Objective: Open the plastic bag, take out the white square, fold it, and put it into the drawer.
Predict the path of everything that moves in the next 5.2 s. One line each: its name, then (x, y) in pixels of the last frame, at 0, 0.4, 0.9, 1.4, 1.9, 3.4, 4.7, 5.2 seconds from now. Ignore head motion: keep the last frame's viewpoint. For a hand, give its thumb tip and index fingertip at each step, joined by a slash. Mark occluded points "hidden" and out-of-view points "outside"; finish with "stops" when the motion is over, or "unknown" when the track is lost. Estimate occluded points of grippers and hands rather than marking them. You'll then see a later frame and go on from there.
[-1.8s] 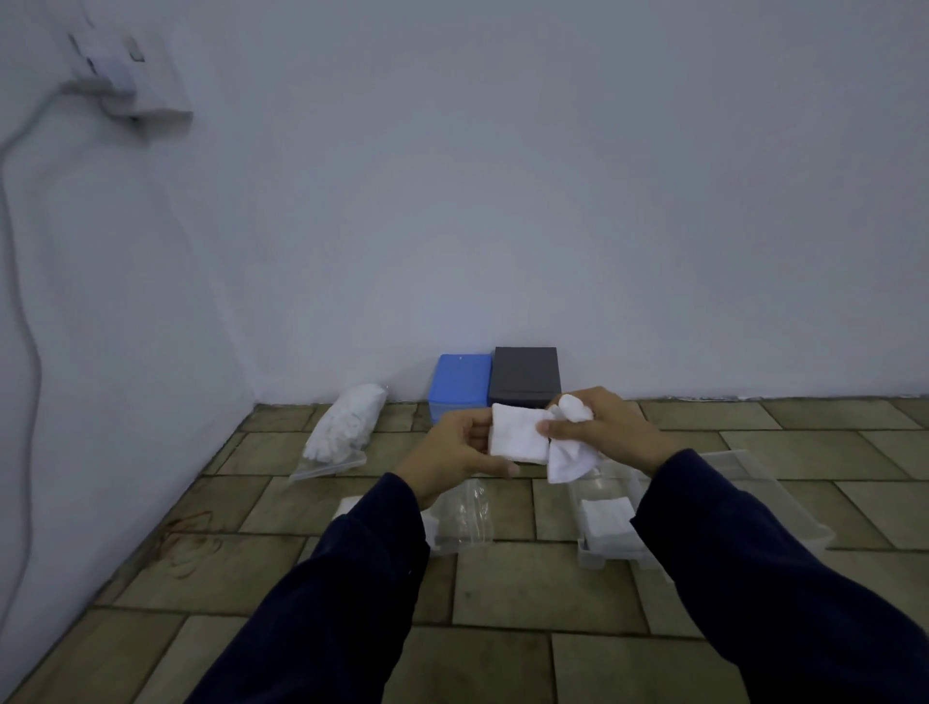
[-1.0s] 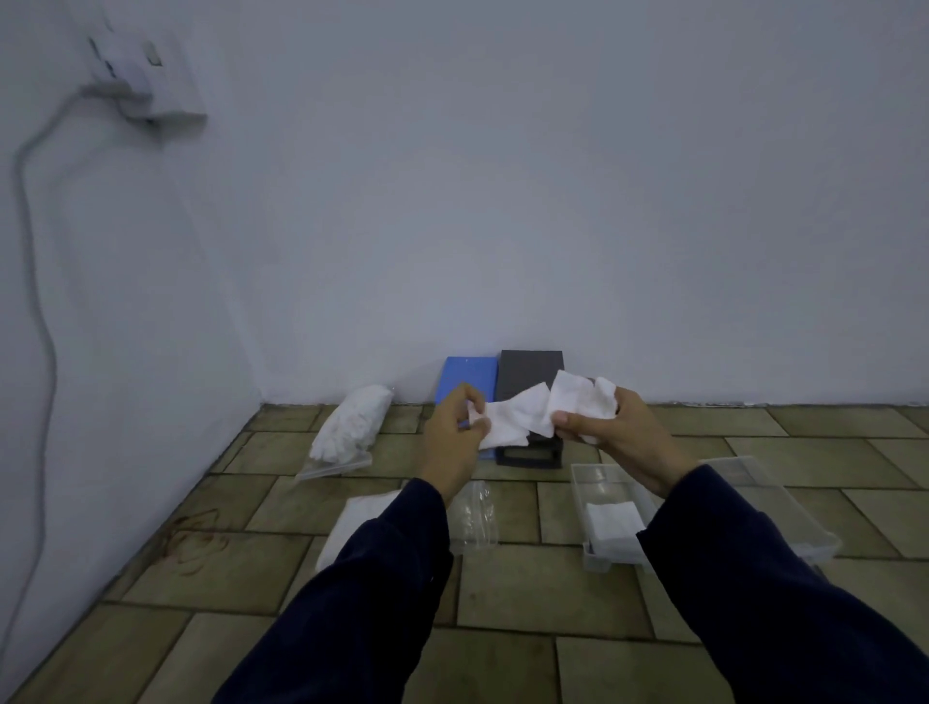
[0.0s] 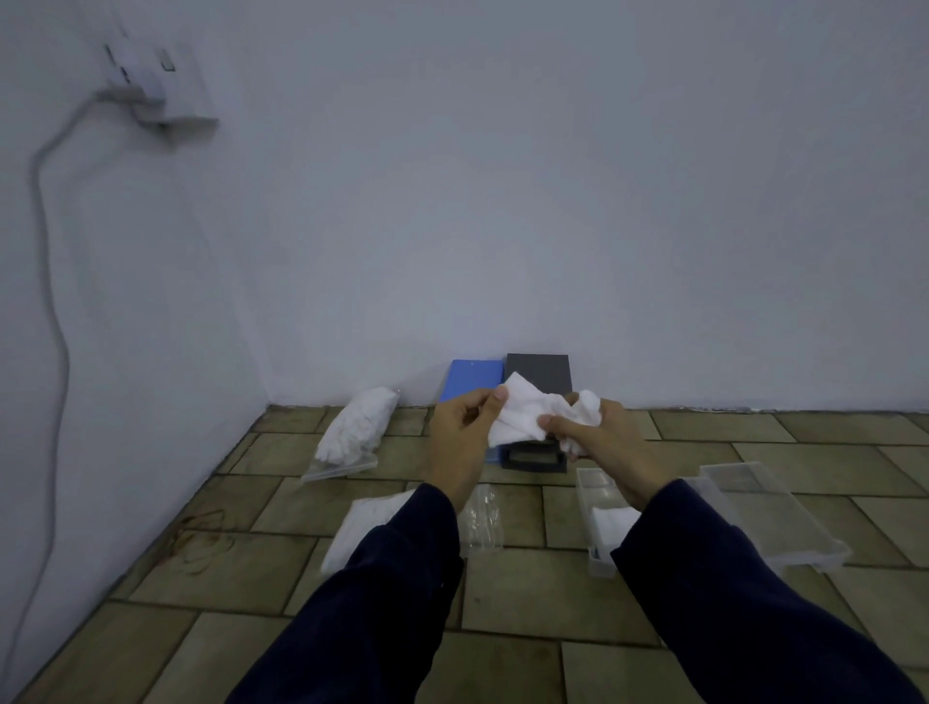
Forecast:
stack of white square pads: (523, 412) (533, 414) (531, 420) (539, 424) (515, 421) (525, 424) stops
crumpled bunch of white pads: (584, 412) (598, 400) (589, 404) (593, 403) (578, 409) (587, 421) (574, 419) (590, 415)
left hand: (499, 388)/(515, 401) (505, 402)/(521, 402) (514, 416)/(515, 385) (524, 420)/(542, 406) (506, 413)/(508, 394) (519, 409)/(522, 412) (509, 387)/(535, 397) (522, 409)/(531, 401)
right hand: (539, 416)/(546, 418) (559, 398)/(566, 401) (545, 405)/(557, 403) (545, 404)/(565, 401) (560, 411)/(558, 408) (543, 411)/(551, 425) (531, 412)/(557, 422) (551, 401)/(562, 413)

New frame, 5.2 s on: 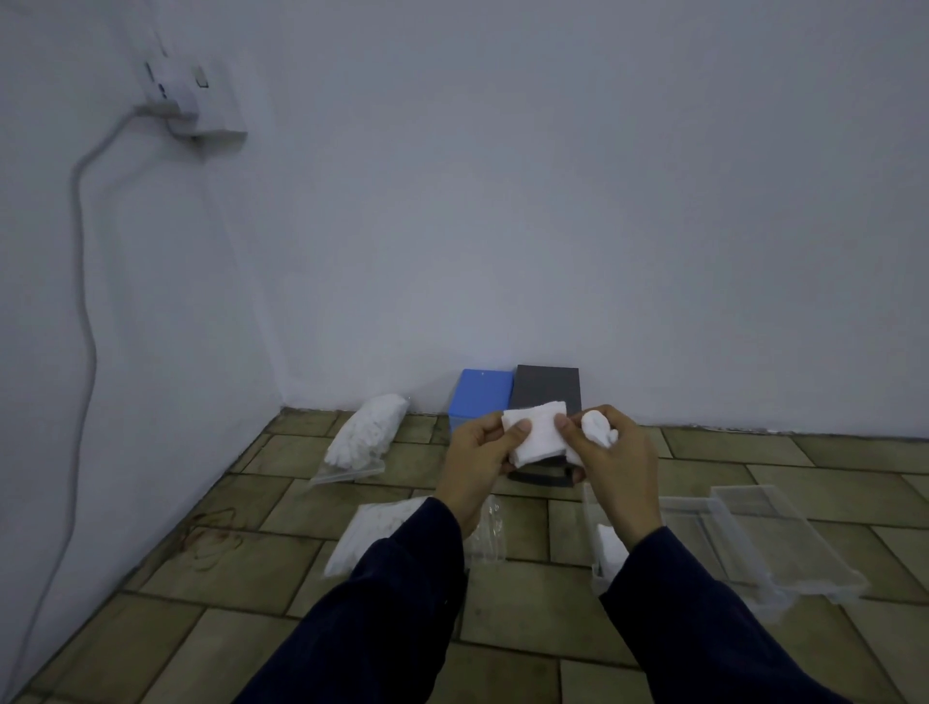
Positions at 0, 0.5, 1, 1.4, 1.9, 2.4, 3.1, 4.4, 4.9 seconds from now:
stack of white square pads: (536, 433) (518, 447) (530, 443) (506, 420) (509, 433) (526, 443) (538, 445) (512, 451) (530, 451)
crumpled bunch of white pads: (595, 430) (593, 431) (580, 424) (575, 454) (594, 451) (595, 422) (593, 428) (576, 433) (568, 452)
left hand: (527, 421)/(536, 413) (496, 444)/(515, 450) (537, 427)/(543, 429) (507, 410)/(513, 403) (509, 425)/(513, 411) (516, 443)/(504, 396) (550, 476)/(541, 414) (499, 443)/(498, 443) (537, 426)/(535, 439)
right hand: (557, 414)/(567, 426) (578, 413)/(577, 406) (557, 414)/(558, 416) (544, 423)/(528, 443) (546, 445)/(556, 452) (554, 417)/(556, 423) (543, 430)/(563, 430) (562, 435)/(573, 424) (535, 466)/(549, 441)

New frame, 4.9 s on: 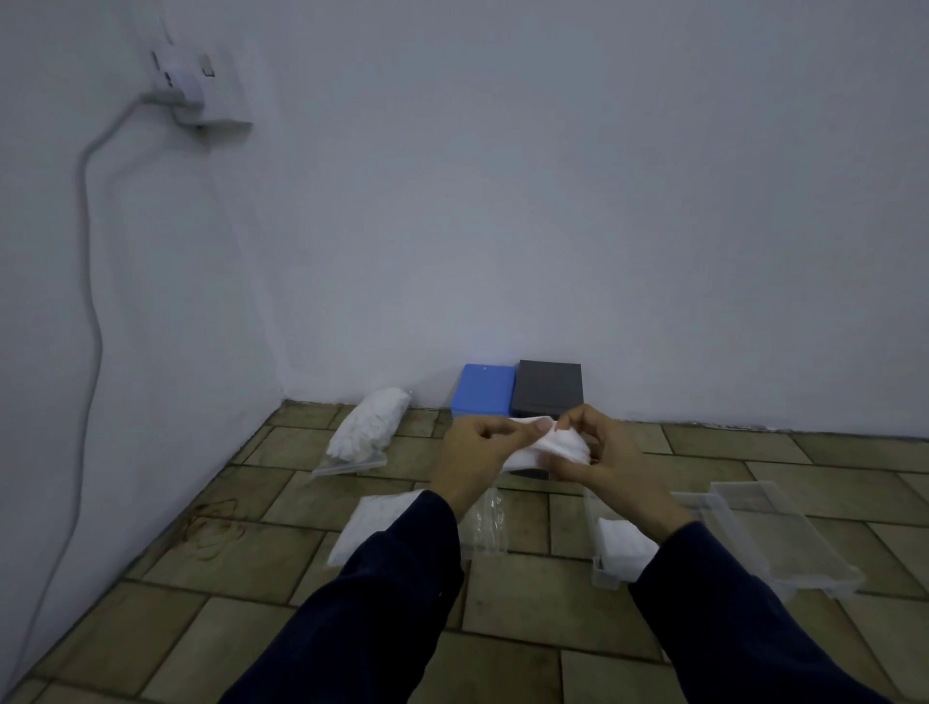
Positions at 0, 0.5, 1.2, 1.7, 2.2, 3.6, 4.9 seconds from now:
crumpled bunch of white pads: (572, 446) (595, 434) (607, 423) (590, 432) (579, 436) (588, 438) hidden
left hand: (542, 419)/(539, 432) (522, 420)/(522, 421) (517, 446)/(525, 419) (520, 443)/(531, 409) (514, 426)/(527, 416) (535, 437)/(538, 435) (517, 448)/(514, 429)
right hand: (539, 459)/(553, 435) (558, 430)/(571, 427) (571, 415)/(578, 422) (552, 423)/(550, 416) (542, 428)/(535, 421) (552, 426)/(550, 429) (528, 465)/(538, 434)

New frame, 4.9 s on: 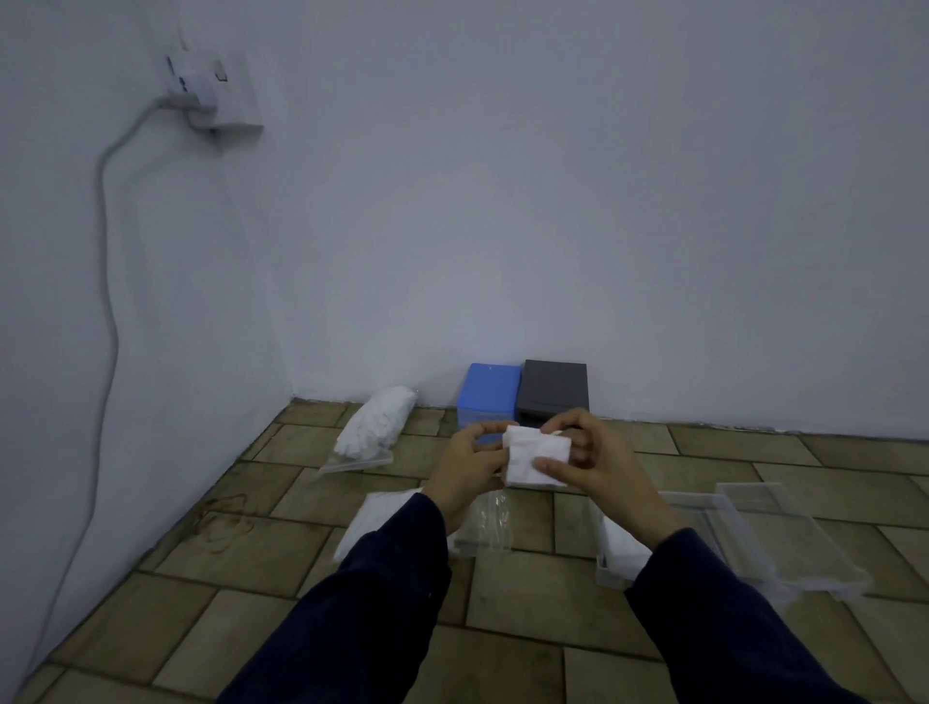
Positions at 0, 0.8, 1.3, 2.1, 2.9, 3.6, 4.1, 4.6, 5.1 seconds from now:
stack of white square pads: (536, 456) (539, 449) (538, 438) (484, 458) (406, 496) (398, 504) (391, 475) (399, 470) (401, 504)
clear plastic bag of white pads: (388, 514) (388, 514) (388, 514) (388, 514) (415, 535) (416, 535) (425, 508) (436, 503) (442, 529)
left hand: (520, 445)/(518, 427) (530, 424)/(529, 420) (523, 449)/(523, 408) (480, 450)/(483, 446) (404, 489)/(392, 491) (400, 498)/(386, 511) (394, 482)/(386, 477) (395, 471)/(398, 474) (403, 498)/(381, 499)
right hand: (531, 462)/(542, 432) (535, 445)/(563, 402) (545, 451)/(541, 430) (506, 469)/(508, 459) (449, 539)/(447, 513) (453, 525)/(452, 512) (448, 508)/(444, 486) (465, 496)/(460, 487) (490, 518)/(489, 518)

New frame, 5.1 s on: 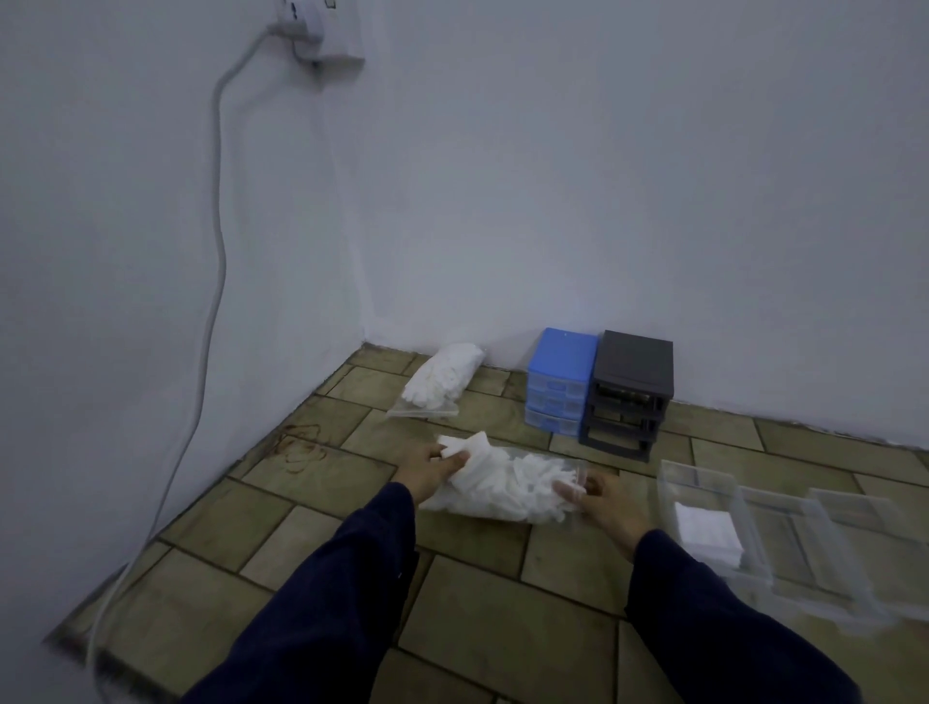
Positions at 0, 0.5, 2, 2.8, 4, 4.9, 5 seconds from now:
stack of white square pads: (466, 456) (467, 453) (601, 415) (587, 419) (589, 423) (612, 421) (615, 423)
left hand: (470, 451)/(446, 449) (468, 445)/(450, 441) (581, 397)/(596, 408) (578, 400)/(584, 405) (586, 431)/(574, 408) (600, 409)/(593, 392) (597, 410)/(601, 398)
right hand: (554, 484)/(551, 483) (583, 477)/(583, 467) (588, 412)/(615, 400) (601, 402)/(604, 408) (610, 414)/(617, 391) (604, 414)/(598, 405) (602, 414)/(598, 403)

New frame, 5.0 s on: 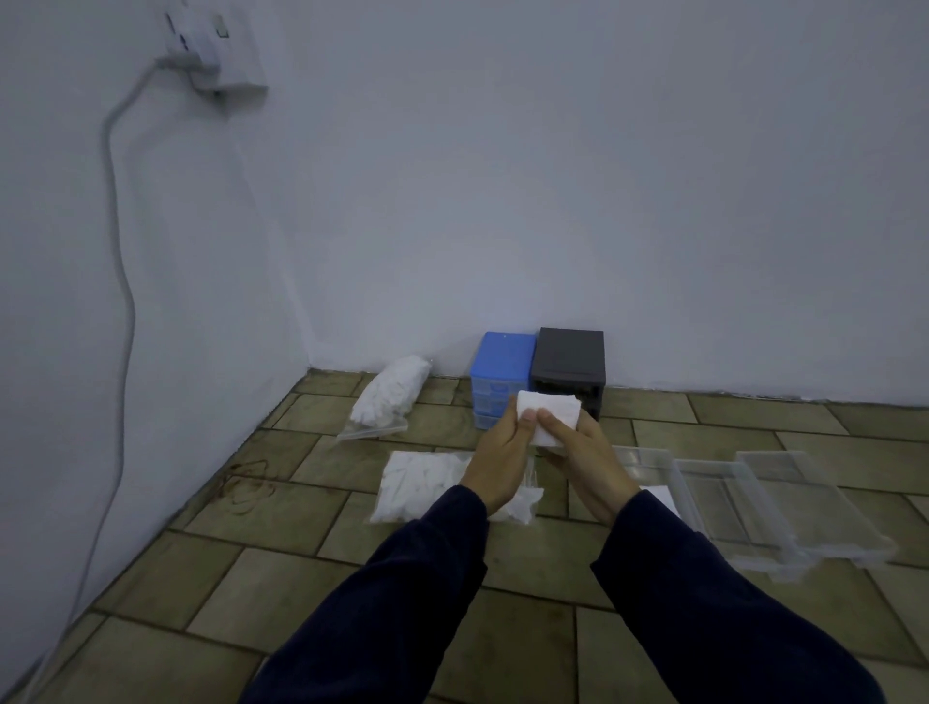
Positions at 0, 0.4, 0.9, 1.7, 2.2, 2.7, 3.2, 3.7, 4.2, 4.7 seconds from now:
stack of white square pads: (549, 417) (560, 434) (599, 420) (692, 455) (646, 456) (627, 473) (622, 474) (636, 469) stops
clear plastic bag of white pads: (438, 485) (438, 485) (438, 485) (438, 485) (438, 485) (438, 485) (438, 485) (438, 485) (438, 485) (476, 482)
left hand: (529, 407)/(534, 394) (539, 401)/(543, 389) (596, 406)/(597, 379) (685, 443)/(680, 423) (636, 441)/(627, 432) (614, 449)/(606, 448) (605, 452)/(601, 442) (574, 445)/(586, 435) (569, 435)/(581, 422) (479, 476)/(472, 443)
right hand: (536, 410)/(534, 400) (568, 437)/(566, 380) (624, 399)/(602, 398) (727, 451)/(737, 440) (674, 446)/(681, 438) (652, 453)/(654, 450) (646, 452)/(643, 454) unknown

